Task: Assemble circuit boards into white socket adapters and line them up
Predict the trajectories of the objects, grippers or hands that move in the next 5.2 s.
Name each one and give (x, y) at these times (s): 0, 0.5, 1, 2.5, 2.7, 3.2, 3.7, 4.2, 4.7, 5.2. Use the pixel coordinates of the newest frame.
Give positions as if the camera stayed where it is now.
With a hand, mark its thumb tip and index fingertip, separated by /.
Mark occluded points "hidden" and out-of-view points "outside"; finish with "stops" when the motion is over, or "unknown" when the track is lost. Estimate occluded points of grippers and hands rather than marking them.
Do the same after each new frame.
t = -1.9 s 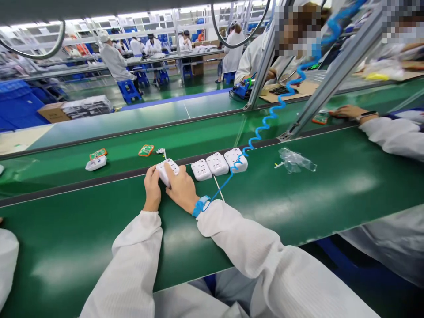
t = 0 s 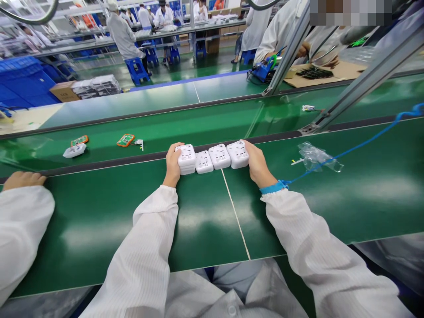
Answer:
white socket adapter cover: (186, 155) (186, 157) (185, 151) (223, 205) (223, 203) (249, 133) (256, 160) (256, 161) (256, 162) hidden
white socket adapter cover: (238, 153) (240, 155) (240, 155) (240, 155) (240, 155) (240, 155) (240, 155) (240, 154) (263, 144) (252, 154)
left hand: (181, 148)/(183, 146) (170, 146)/(184, 147) (168, 145)/(178, 140) (189, 154)/(191, 151) (189, 154)/(191, 151) (187, 155)/(187, 148) (190, 157)/(193, 155) (189, 155)/(193, 155) (185, 155)/(189, 151) (181, 152)/(183, 146)
right hand: (244, 144)/(240, 140) (233, 146)/(236, 126) (190, 167)/(174, 143) (218, 230)/(211, 195) (221, 228)/(212, 193) (238, 142)/(247, 117) (248, 170)/(250, 140) (241, 163)/(239, 143) (263, 156)/(263, 134) (249, 169)/(249, 146)

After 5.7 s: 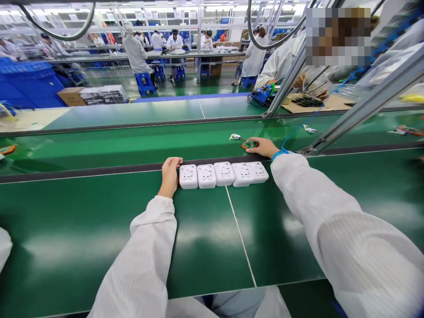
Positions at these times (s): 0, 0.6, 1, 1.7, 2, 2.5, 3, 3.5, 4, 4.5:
white socket adapter cover: (188, 175) (196, 187) (201, 200) (191, 183) (189, 175) stops
green circuit board in orange frame: (250, 144) (202, 159) (226, 164) (278, 238) (258, 248) (206, 236) (206, 241) (197, 233) (190, 235) (189, 233)
left hand: (177, 157)/(178, 160) (196, 175)/(196, 175) (210, 202)/(200, 187) (191, 196)/(187, 183) (187, 182)/(185, 170) (186, 198)/(186, 199) (205, 217)/(199, 218) (199, 210)/(200, 209) (195, 204)/(198, 197) (197, 203)/(198, 202)
right hand: (243, 151)/(248, 141) (196, 163)/(204, 138) (216, 168)/(233, 146) (268, 244)/(277, 224) (248, 252)/(254, 229) (210, 211)/(213, 210) (211, 210)/(208, 211) (204, 209)/(195, 197) (206, 201)/(202, 201) (203, 204)/(199, 208)

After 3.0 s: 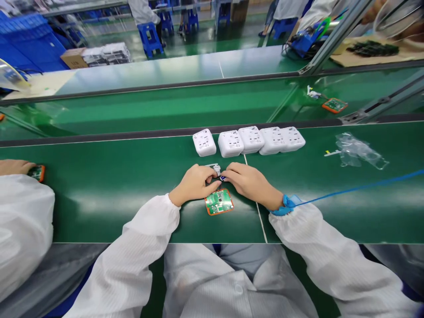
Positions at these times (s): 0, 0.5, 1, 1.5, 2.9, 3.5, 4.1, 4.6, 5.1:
white socket adapter cover: (204, 141) (204, 141) (204, 141) (204, 141) (204, 141) (213, 140) (200, 143) (223, 181) (221, 177)
green circuit board in orange frame: (219, 202) (211, 195) (205, 196) (204, 194) (205, 196) (239, 199) (239, 192) (241, 198) (237, 197)
left hand: (219, 182)/(213, 183) (214, 175)/(214, 174) (210, 168)/(213, 163) (212, 167)/(213, 168) (215, 170)/(214, 170) (213, 149)/(214, 134) (203, 148)/(199, 136) (220, 162)/(225, 170) (228, 170)/(228, 167)
right hand: (226, 175)/(223, 176) (219, 175)/(210, 163) (222, 166)/(217, 166) (219, 168)/(215, 172) (215, 171)/(214, 174) (237, 180)/(238, 167) (233, 170)/(225, 168) (231, 177)/(224, 179) (230, 175)/(230, 180)

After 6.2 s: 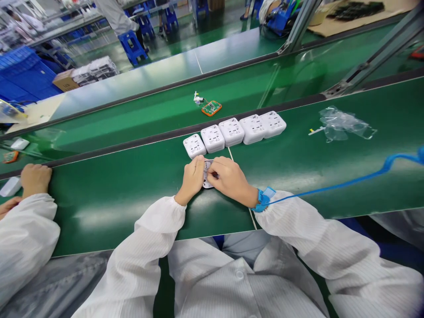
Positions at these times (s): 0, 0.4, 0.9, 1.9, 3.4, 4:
green circuit board in orange frame: hidden hidden (224, 174) (225, 172) (224, 165) (226, 158)
left hand: (203, 154)/(208, 165) (201, 154)/(208, 165) (200, 154)/(208, 163) (204, 156)/(208, 166) (212, 178)/(210, 162) (208, 176)/(211, 160)
right hand: (210, 170)/(213, 177) (209, 171)/(211, 178) (213, 178)/(217, 174) (216, 188)/(220, 163) (220, 182)/(219, 148) (222, 177)/(223, 145)

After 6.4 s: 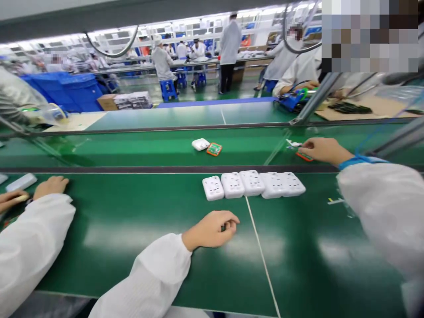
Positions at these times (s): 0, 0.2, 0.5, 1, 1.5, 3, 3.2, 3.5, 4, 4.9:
green circuit board in orange frame: (305, 155) (302, 155) (295, 154) (300, 130) (236, 234) (230, 256) (226, 257) (222, 251) (224, 249) (218, 247)
left hand: (235, 232)/(240, 227) (235, 228)/(239, 227) (234, 227)/(239, 227) (234, 223)/(236, 226) (228, 208)/(222, 201) (229, 234)/(222, 224) (233, 230)/(223, 218) (232, 222)/(226, 215) (228, 218)/(230, 216) (224, 220)/(227, 219)
right hand: (291, 149)/(303, 150) (297, 154)/(309, 153) (289, 158)/(309, 148) (292, 138)/(319, 116) (232, 250)/(237, 217) (228, 226)/(229, 222) unknown

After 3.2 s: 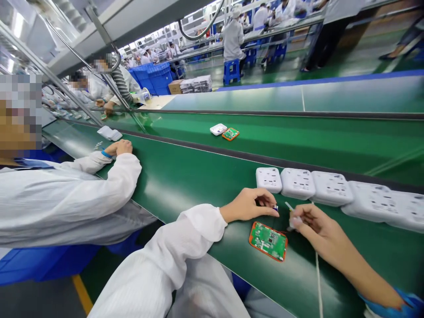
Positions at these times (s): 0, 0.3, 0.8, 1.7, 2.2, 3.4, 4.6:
white socket adapter cover: (268, 179) (268, 179) (268, 179) (268, 179) (268, 179) (272, 171) (283, 218)
green circuit board in orange frame: (268, 241) (263, 236) (266, 236) (262, 229) (262, 230) (297, 238) (299, 241)
left hand: (287, 220)/(274, 207) (287, 214)/(279, 206) (282, 209)/(284, 209) (275, 210)/(279, 210) (276, 210)/(276, 206) (271, 183)/(269, 172) (290, 212)/(291, 210)

